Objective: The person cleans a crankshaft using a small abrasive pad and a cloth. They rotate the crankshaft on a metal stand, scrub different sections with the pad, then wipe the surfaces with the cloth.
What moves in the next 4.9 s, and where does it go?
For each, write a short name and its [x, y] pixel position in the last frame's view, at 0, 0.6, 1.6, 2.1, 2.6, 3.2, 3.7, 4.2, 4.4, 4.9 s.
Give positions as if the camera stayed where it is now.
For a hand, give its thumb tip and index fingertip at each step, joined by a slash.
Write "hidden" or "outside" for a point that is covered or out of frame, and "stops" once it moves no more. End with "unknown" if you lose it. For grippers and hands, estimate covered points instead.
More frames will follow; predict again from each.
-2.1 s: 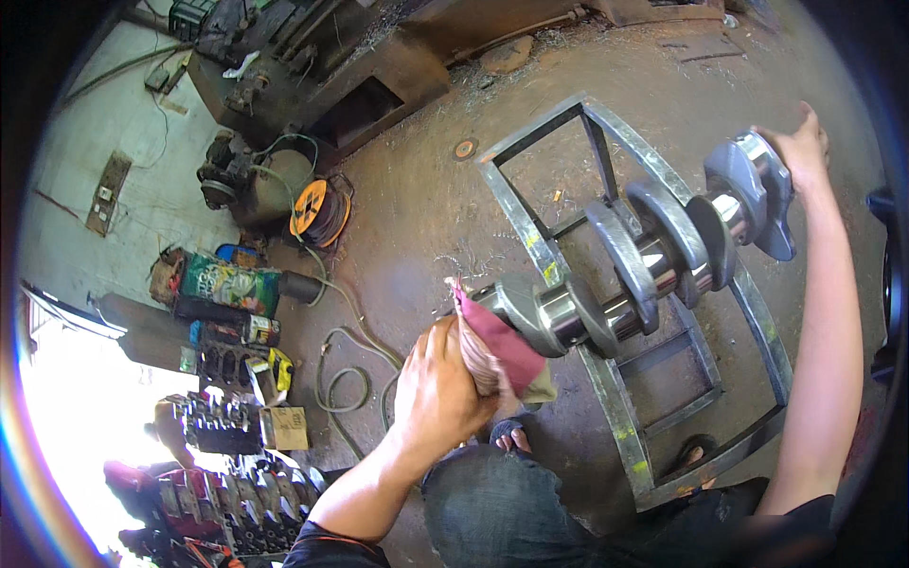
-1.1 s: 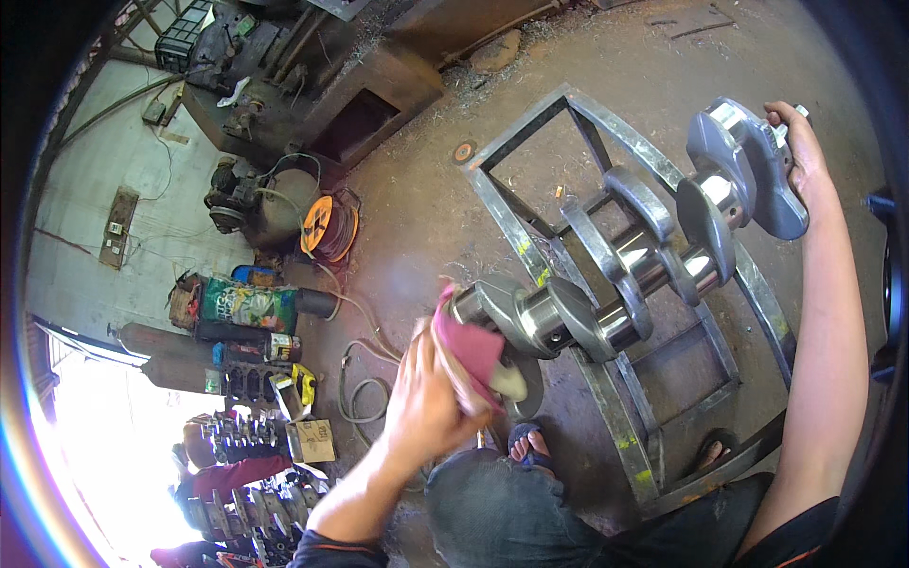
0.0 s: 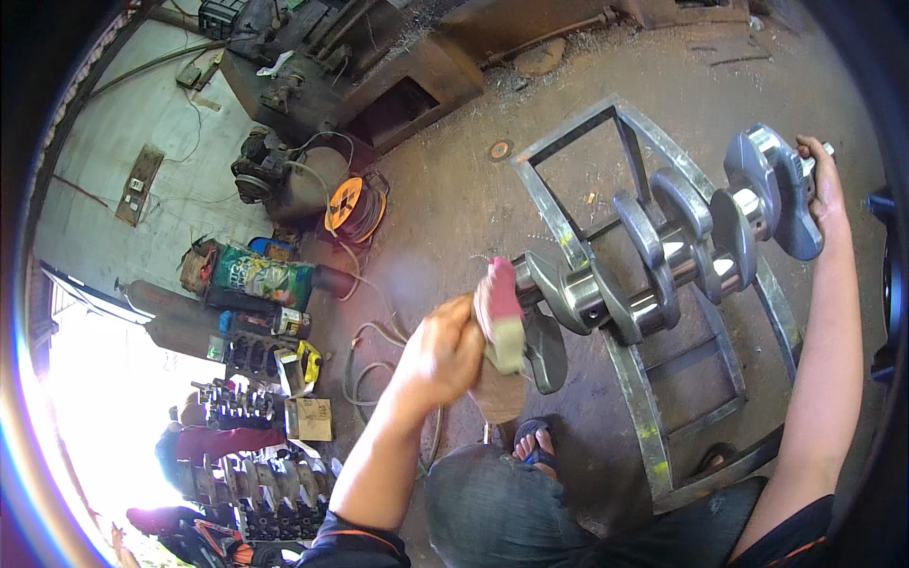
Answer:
steel crankshaft: [656, 267] [682, 266] [737, 285] [751, 283] [737, 293] [654, 289] [662, 278] [692, 258] [677, 259] [692, 258]
pink and beige cloth: [500, 327] [479, 306] [495, 359] [499, 284] [520, 394] [507, 402] [500, 400] [483, 284] [499, 284] [490, 306]
left hand: [475, 329]/[482, 315] [514, 315]/[513, 279] [501, 293]/[547, 303] [506, 373]/[509, 323] [491, 314]/[547, 323] [469, 320]/[542, 327] [484, 321]/[536, 335] [503, 407]/[491, 315] [515, 342]/[500, 282] [509, 275]/[518, 265]
right hand: [798, 133]/[802, 149] [811, 138]/[807, 148] [829, 138]/[803, 144] [833, 142]/[808, 148] [824, 138]/[799, 149] [811, 137]/[787, 150] [826, 139]/[811, 134] [789, 121]/[755, 129] [780, 119]/[736, 132] [796, 120]/[761, 125]

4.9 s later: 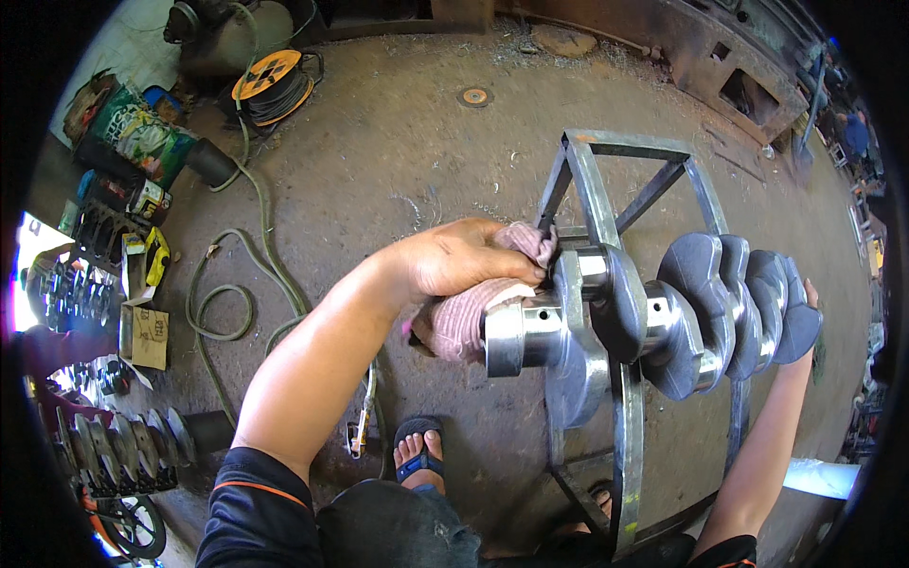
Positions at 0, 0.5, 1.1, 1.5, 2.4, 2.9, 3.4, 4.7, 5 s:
steel crankshaft: [653, 315] [653, 321] [656, 321] [660, 329] [665, 323] [640, 317] [631, 307] stops
pink and beige cloth: [476, 305] [548, 289] [474, 324] [496, 415] [547, 326] [469, 213] [577, 257] [610, 289] [572, 293]
left hand: [535, 280]/[530, 263] [533, 376]/[559, 301] [539, 290]/[543, 297] [480, 299]/[533, 319] [528, 389]/[554, 312] [479, 179]/[480, 204] [557, 314]/[561, 274] [579, 354]/[598, 241] [535, 326]/[572, 248]

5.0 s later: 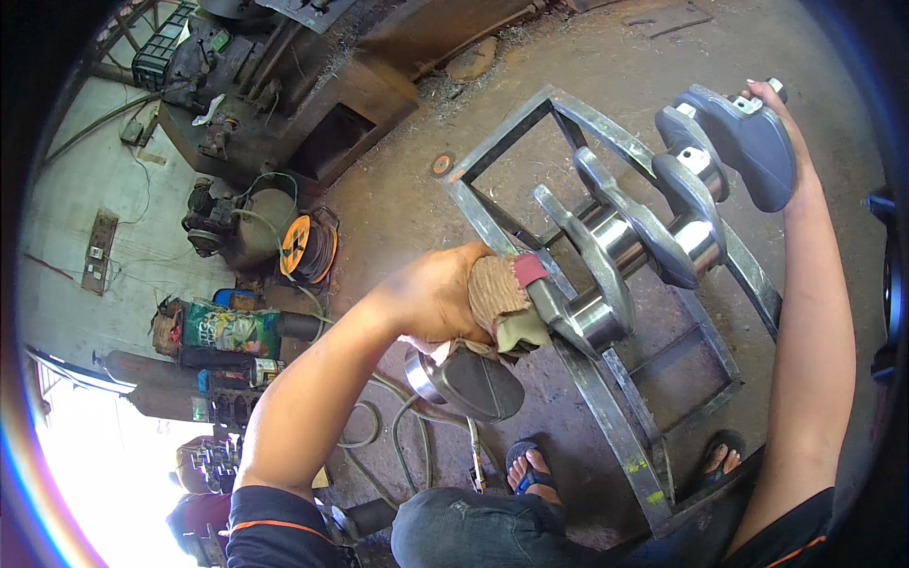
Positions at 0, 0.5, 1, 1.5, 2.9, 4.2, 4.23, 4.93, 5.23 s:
steel crankshaft: [604, 263] [600, 269] [632, 304] [640, 296] [642, 301] [644, 313] [644, 313] [650, 296] [641, 295]
pink and beige cloth: [504, 301] [463, 268] [483, 306] [498, 330] [470, 335] [470, 343] [471, 341] [493, 417] [499, 407]
left hand: [476, 345]/[491, 266] [450, 305]/[471, 270] [447, 346]/[488, 298] [500, 383]/[504, 371] [487, 380]/[487, 362] [470, 357]/[497, 329] [459, 340]/[501, 314] [539, 485]/[564, 449] [550, 485]/[553, 454]
right hand: [747, 74]/[730, 92] [742, 72]/[729, 91] [762, 83]/[749, 96] [762, 89]/[746, 101] [762, 88]/[751, 102] [761, 89]/[743, 103] stops

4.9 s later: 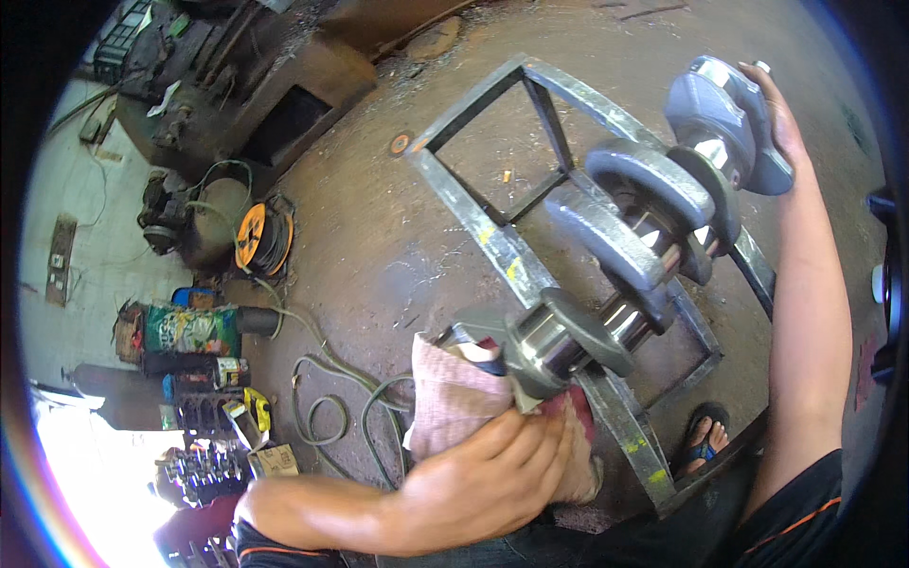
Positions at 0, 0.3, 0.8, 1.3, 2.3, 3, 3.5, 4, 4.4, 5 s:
steel crankshaft: [625, 270] [616, 270] [610, 279] [634, 276] [430, 327] stops
pink and beige cloth: [476, 405] [481, 393] [350, 283] [462, 338] [505, 340] [567, 394] [561, 404] [481, 298] [552, 442] [466, 382]
left hand: [534, 475]/[557, 434] [546, 474]/[545, 440] [314, 292]/[338, 284] [407, 311]/[509, 300] [481, 340]/[556, 316] [494, 316]/[518, 297] [480, 288]/[503, 271] [453, 252]/[482, 253] [515, 302]/[538, 315] [445, 358]/[478, 316]
right hand: [742, 63]/[722, 80] [742, 63]/[724, 74] [749, 67]/[727, 77] [754, 67]/[749, 90] [576, 415]/[584, 414] [586, 444]/[604, 437] [601, 468]/[629, 468] [589, 454]/[605, 459] [512, 501]/[652, 540] [459, 328]/[448, 343]

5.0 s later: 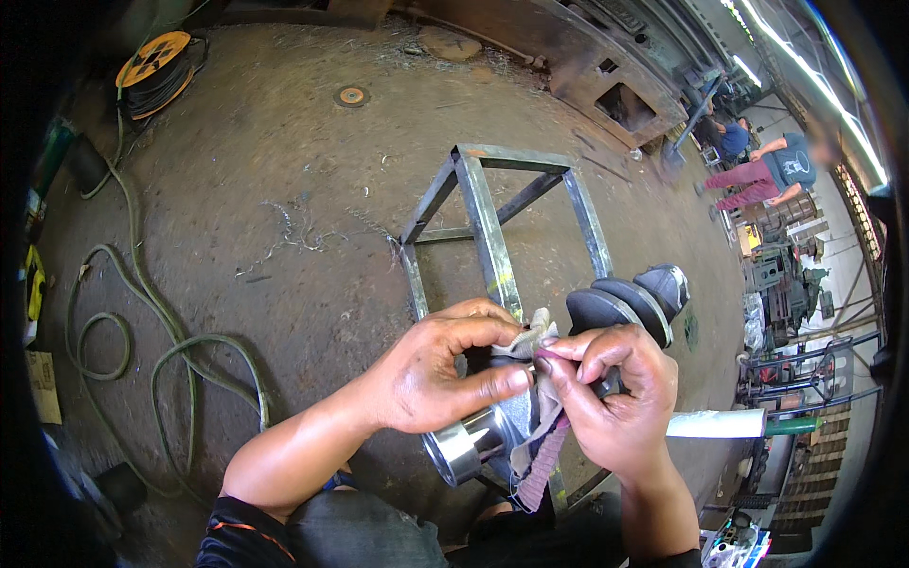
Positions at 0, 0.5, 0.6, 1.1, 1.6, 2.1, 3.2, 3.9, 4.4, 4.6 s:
steel crankshaft: [589, 334] [572, 355] [575, 357] [605, 326] [606, 316] [564, 375] [613, 379] [587, 348] [570, 334] [587, 329]
pink and beige cloth: [540, 405] [764, 407] [778, 391] [549, 374] [535, 370] [606, 285] [561, 422] [546, 399] [538, 461] [686, 378]
left hand: [529, 381]/[522, 348] [529, 405]/[509, 288] [525, 407]/[508, 287] [506, 437]/[512, 316] [499, 415]/[498, 313] [488, 381]/[502, 297] [489, 519]/[513, 366] [438, 482]/[411, 389] [403, 371]/[404, 357] [458, 420]/[414, 332]
right hand: [552, 360]/[580, 373] [721, 435]/[754, 429] [716, 448]/[751, 426] [578, 440]/[579, 358] [557, 407]/[539, 342] [629, 365]/[622, 301] [561, 483]/[580, 411] [551, 450]/[576, 364] [554, 498]/[555, 427] [657, 439]/[680, 383]

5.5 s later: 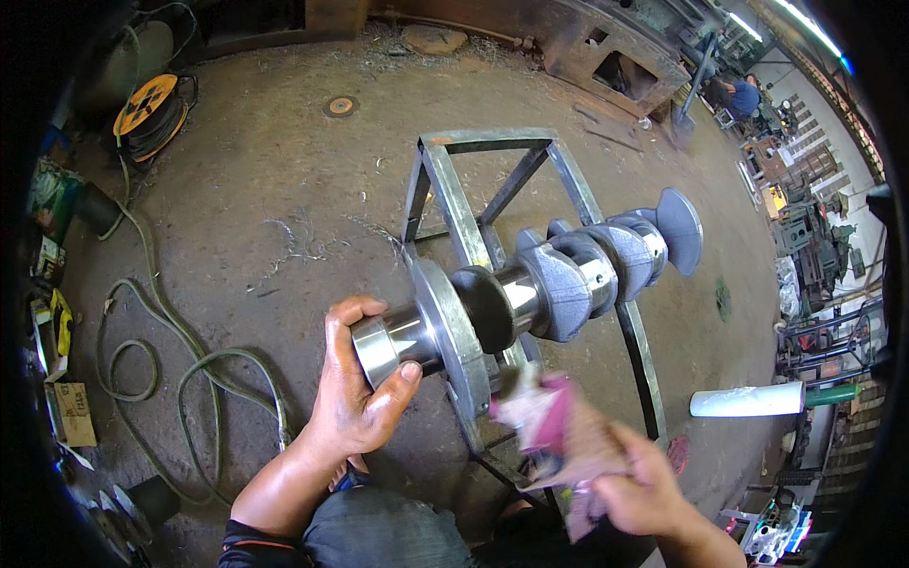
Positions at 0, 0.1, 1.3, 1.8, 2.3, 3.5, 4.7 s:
steel crankshaft: [525, 295] [525, 292] [519, 297] [493, 307] [569, 309] [507, 239] [530, 234]
pink and beige cloth: [557, 433] [645, 390] [715, 222] [568, 277] [744, 254] [648, 233] [647, 215]
metal air blow gun on a hose: hidden hidden hidden hidden hidden outside [615, 415]
left hand: [412, 368]/[374, 306] [411, 363]/[374, 302] [403, 355]/[364, 297] [439, 367]/[400, 297] [353, 388]/[336, 336] outside/[401, 515] [613, 449]/[602, 397]
right hand: [592, 478]/[580, 436] [658, 441]/[655, 392] [712, 285]/[731, 192] [604, 293]/[563, 221] [756, 248]/[754, 226] [670, 203]/[650, 200] [657, 198]/[644, 193]

